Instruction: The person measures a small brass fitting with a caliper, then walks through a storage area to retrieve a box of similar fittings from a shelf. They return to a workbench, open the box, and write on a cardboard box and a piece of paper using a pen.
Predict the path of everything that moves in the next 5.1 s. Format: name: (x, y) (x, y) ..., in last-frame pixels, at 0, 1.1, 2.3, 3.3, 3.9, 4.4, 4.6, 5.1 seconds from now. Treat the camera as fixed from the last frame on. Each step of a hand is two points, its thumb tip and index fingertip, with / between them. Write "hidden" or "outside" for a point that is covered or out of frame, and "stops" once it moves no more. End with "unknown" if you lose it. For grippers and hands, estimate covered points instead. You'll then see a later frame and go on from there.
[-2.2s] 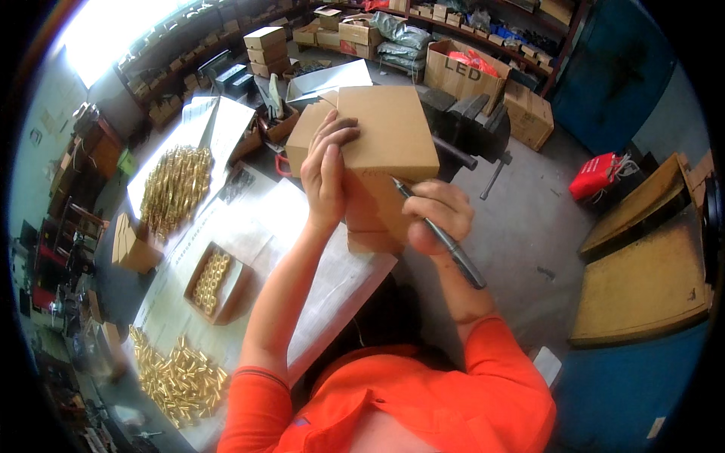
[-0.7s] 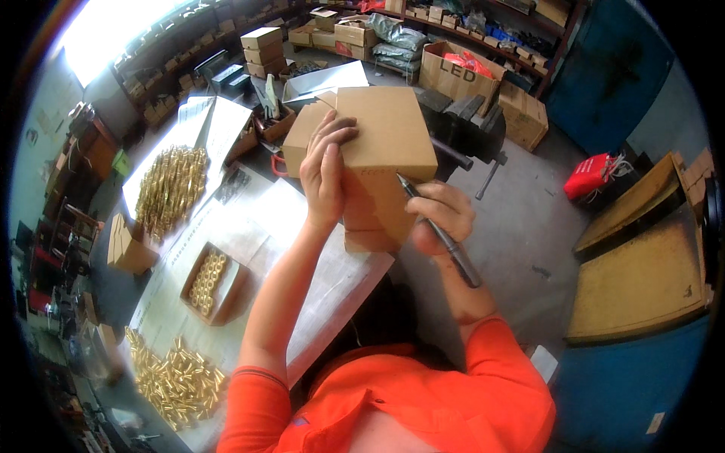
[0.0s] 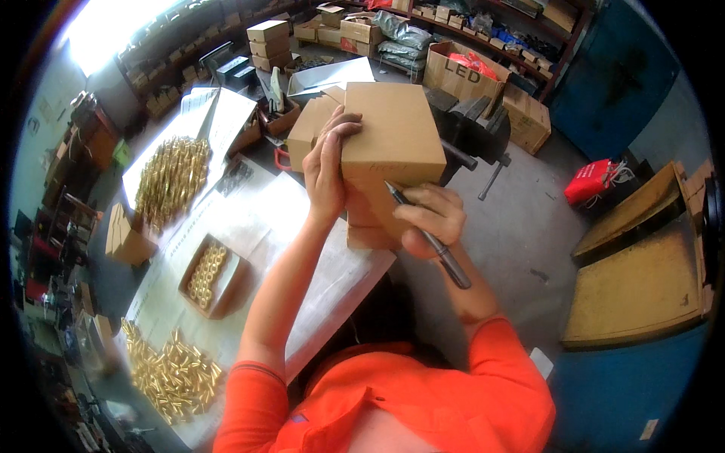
gray pen with translucent barrel: (434, 240) (428, 241) (435, 246) (285, 324) (292, 309) (292, 300) (302, 307) (312, 312)
black pen grip section: (398, 195) (394, 194) (380, 224) (263, 299) (273, 294) (279, 288) (282, 293) (290, 290)
right hand: (405, 228)/(403, 210) (402, 219)/(400, 208) (411, 251)/(395, 234) (321, 292)/(306, 309) (311, 279)/(311, 305) (301, 305)/(300, 308) (302, 284)/(310, 301) (297, 287)/(312, 295)

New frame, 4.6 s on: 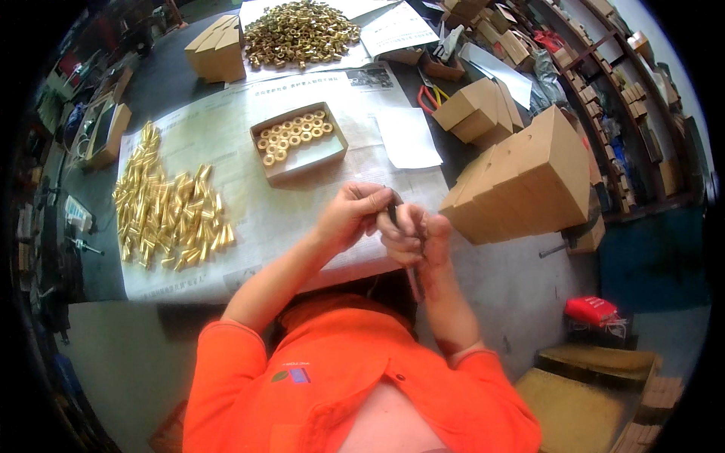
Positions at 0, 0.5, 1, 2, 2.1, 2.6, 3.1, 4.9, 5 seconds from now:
right hand: (427, 217)/(416, 236) (401, 214)/(407, 230) (384, 221)/(387, 230) (393, 231)/(396, 238) (393, 231)/(396, 238) (394, 233)/(393, 236) stops

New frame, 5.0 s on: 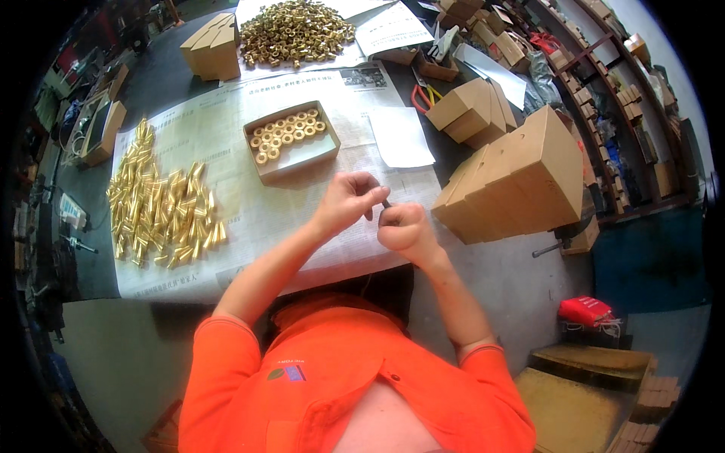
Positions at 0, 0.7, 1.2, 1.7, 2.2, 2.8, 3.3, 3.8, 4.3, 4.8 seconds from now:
left hand: (387, 189)/(382, 196) (343, 190)/(341, 186) (367, 200)/(370, 193) (376, 198)/(379, 198) (380, 196)/(383, 196) (381, 197)/(386, 198) (387, 197)/(391, 198) (373, 180)/(383, 187) (377, 191)/(387, 191) (387, 202)/(397, 206)
right hand: (387, 230)/(386, 230) (390, 233)/(388, 231) (389, 234)/(391, 241) (384, 235)/(389, 244) (388, 234)/(390, 242) (387, 233)/(386, 241) (386, 237)/(388, 245) (402, 248)/(395, 248) (409, 252)/(401, 249) (410, 248)/(406, 250)

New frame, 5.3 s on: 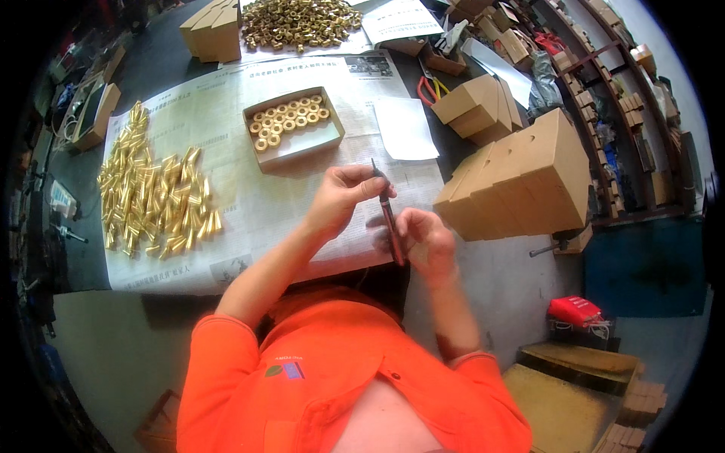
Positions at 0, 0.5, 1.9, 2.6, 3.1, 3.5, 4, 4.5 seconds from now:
black pen grip section: (379, 182) (381, 183) (382, 180) (376, 177) (365, 167) (342, 154) (354, 170) (353, 210)
left hand: (381, 183)/(389, 185) (380, 184)/(386, 185) (384, 186)/(386, 183) (380, 184)/(380, 179) (366, 168)/(367, 165) (339, 148)/(344, 147) (352, 167)/(357, 151) (367, 187)/(373, 184)
right hand: (415, 246)/(406, 235) (419, 234)/(407, 229) (414, 241)/(398, 232) (417, 235)/(397, 223) (408, 240)/(387, 228) (414, 245)/(391, 236) (417, 247)/(397, 234) (414, 248)/(398, 233)

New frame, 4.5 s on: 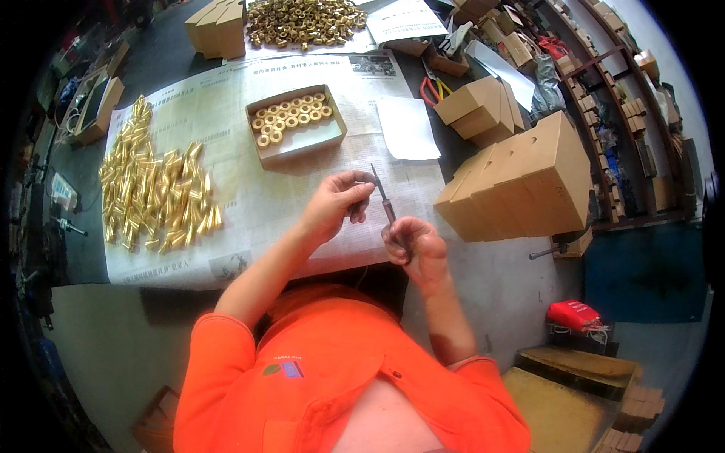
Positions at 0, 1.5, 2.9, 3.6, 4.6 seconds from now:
gray pen with translucent barrel: (394, 222) (387, 226) (398, 246) (407, 235) (433, 250)
black pen grip section: (355, 208) (333, 177) (342, 203) hidden (357, 200)
thin pen ink refill: (378, 183) (347, 159) (365, 181) (378, 191) (394, 203)
left hand: (369, 185)/(375, 183) (339, 140)/(349, 155) (353, 162)/(373, 177) (372, 181)/(383, 192) (357, 171)/(371, 187)
right hand: (415, 247)/(398, 232) (401, 256)/(386, 241) (407, 283)/(387, 257) (416, 260)/(398, 238) (422, 245)/(409, 236)

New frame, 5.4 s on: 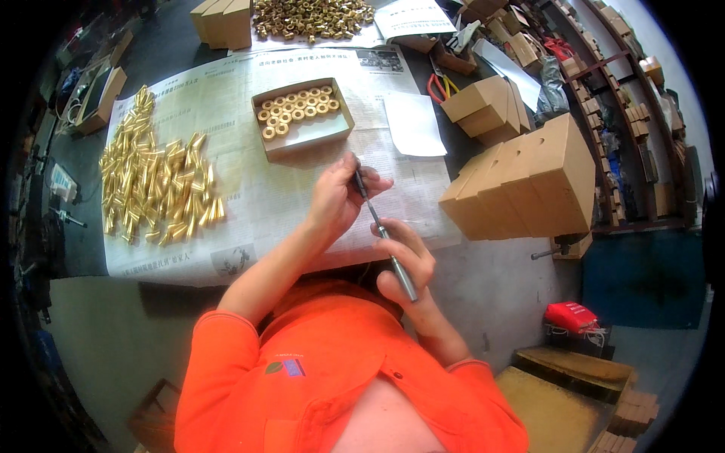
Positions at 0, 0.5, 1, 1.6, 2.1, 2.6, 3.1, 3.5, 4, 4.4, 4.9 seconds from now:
gray pen with translucent barrel: (397, 265) (410, 242) (423, 217) (407, 209) (396, 205) (400, 219) (395, 217) (394, 222) (400, 224) (397, 226) (394, 230)
black pen grip section: (359, 181) (381, 196) (397, 197) (370, 178) (371, 172) (384, 179) (382, 180) (383, 187) (396, 192) (391, 191) (385, 195)
left hand: (345, 155)/(360, 165) (366, 167)/(388, 173) (387, 183)/(395, 168) (372, 183)/(376, 181) (380, 179)/(384, 180) (391, 188)/(394, 189) (389, 190)/(393, 194) (389, 197)/(395, 202) (391, 193)/(398, 195) (393, 200)/(401, 202) (392, 203)/(397, 205)
right hand: (382, 265)/(382, 242) (403, 234)/(393, 219) (436, 219)/(420, 210) (426, 221)/(403, 199) (407, 236)/(404, 228) (405, 248)/(403, 242) (408, 249)/(395, 232) (405, 247)/(390, 233) (409, 254)/(393, 239) (414, 253)/(401, 242) (413, 253)/(399, 244)

